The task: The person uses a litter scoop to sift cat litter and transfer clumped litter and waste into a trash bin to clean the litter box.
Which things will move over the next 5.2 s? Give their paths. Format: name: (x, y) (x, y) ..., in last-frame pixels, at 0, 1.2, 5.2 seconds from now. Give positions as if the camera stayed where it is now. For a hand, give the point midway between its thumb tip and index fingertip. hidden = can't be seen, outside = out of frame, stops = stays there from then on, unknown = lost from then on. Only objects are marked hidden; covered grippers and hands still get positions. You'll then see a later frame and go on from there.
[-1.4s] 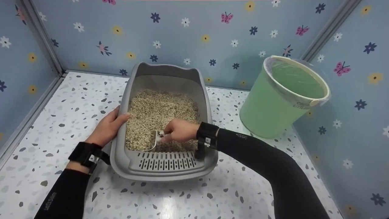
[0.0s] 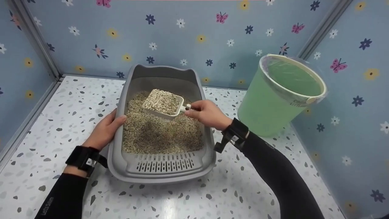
white slotted litter scoop: (163, 105) (174, 104) (186, 100)
right hand: (185, 113) (190, 114) (206, 101)

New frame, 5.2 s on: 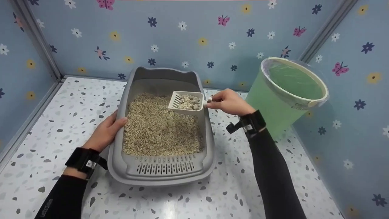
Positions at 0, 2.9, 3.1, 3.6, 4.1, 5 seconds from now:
white slotted litter scoop: (187, 102) (188, 110) (174, 114) (180, 113) (182, 110) (208, 86)
bunch of gray litter clumps: (190, 102) (191, 110) (178, 113) (184, 113) (185, 110) (212, 86)
right hand: (207, 104) (208, 111) (199, 113) (202, 115) (205, 111) (229, 95)

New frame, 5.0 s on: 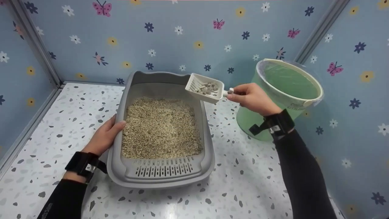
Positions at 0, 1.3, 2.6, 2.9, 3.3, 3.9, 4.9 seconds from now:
white slotted litter scoop: (205, 88) (288, 73) (233, 66) (191, 90) (166, 112) (157, 123) (178, 122)
bunch of gray litter clumps: (208, 89) (283, 82) hidden hidden hidden hidden hidden
right hand: (226, 97) (301, 83) (247, 79) (209, 96) (181, 115) (171, 133) (203, 102)

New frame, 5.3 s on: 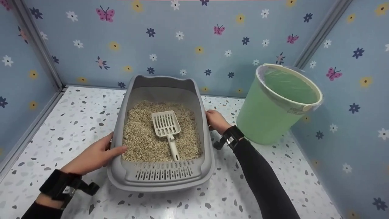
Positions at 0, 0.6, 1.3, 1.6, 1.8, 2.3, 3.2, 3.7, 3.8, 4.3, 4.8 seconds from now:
gray plastic litter box: (161, 134) (161, 134) (162, 134) (164, 135) (165, 136) (163, 136) (166, 133) (168, 132) (169, 132) (169, 131) (170, 128)
left hand: (118, 134) (118, 122) (108, 136) (109, 127) (108, 126) (103, 139) (108, 131) (108, 118) (107, 117) (110, 138) (106, 122)
right hand: (198, 112) (207, 124) (209, 115) (215, 124) (217, 126) (221, 119) (226, 124) (229, 135) (229, 135) (224, 124) (228, 137)

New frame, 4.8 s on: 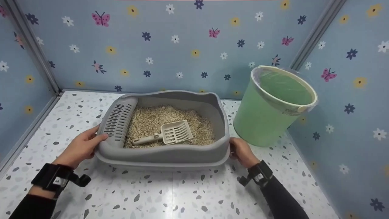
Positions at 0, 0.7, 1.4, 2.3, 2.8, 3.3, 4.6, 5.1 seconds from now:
gray plastic litter box: (166, 131) (165, 131) (166, 133) (168, 134) (170, 136) (171, 137) (170, 139) (169, 142)
left hand: (102, 126) (103, 130) (109, 133) (114, 123) (118, 116) (126, 126) stops
right hand: (224, 139) (221, 130) (222, 125) (223, 128) (222, 141) unknown

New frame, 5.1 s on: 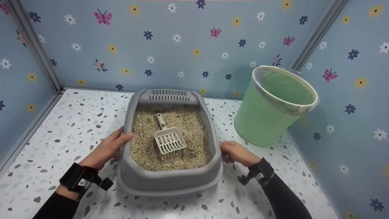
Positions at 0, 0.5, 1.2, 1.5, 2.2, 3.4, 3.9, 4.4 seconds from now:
white slotted litter scoop: (170, 141) (170, 141) (169, 140) (169, 141) (161, 120) (154, 113) (167, 112) (169, 122)
right hand: (214, 145) (188, 105) (158, 123) (161, 126) (177, 106) (167, 107) (181, 116) (188, 120)

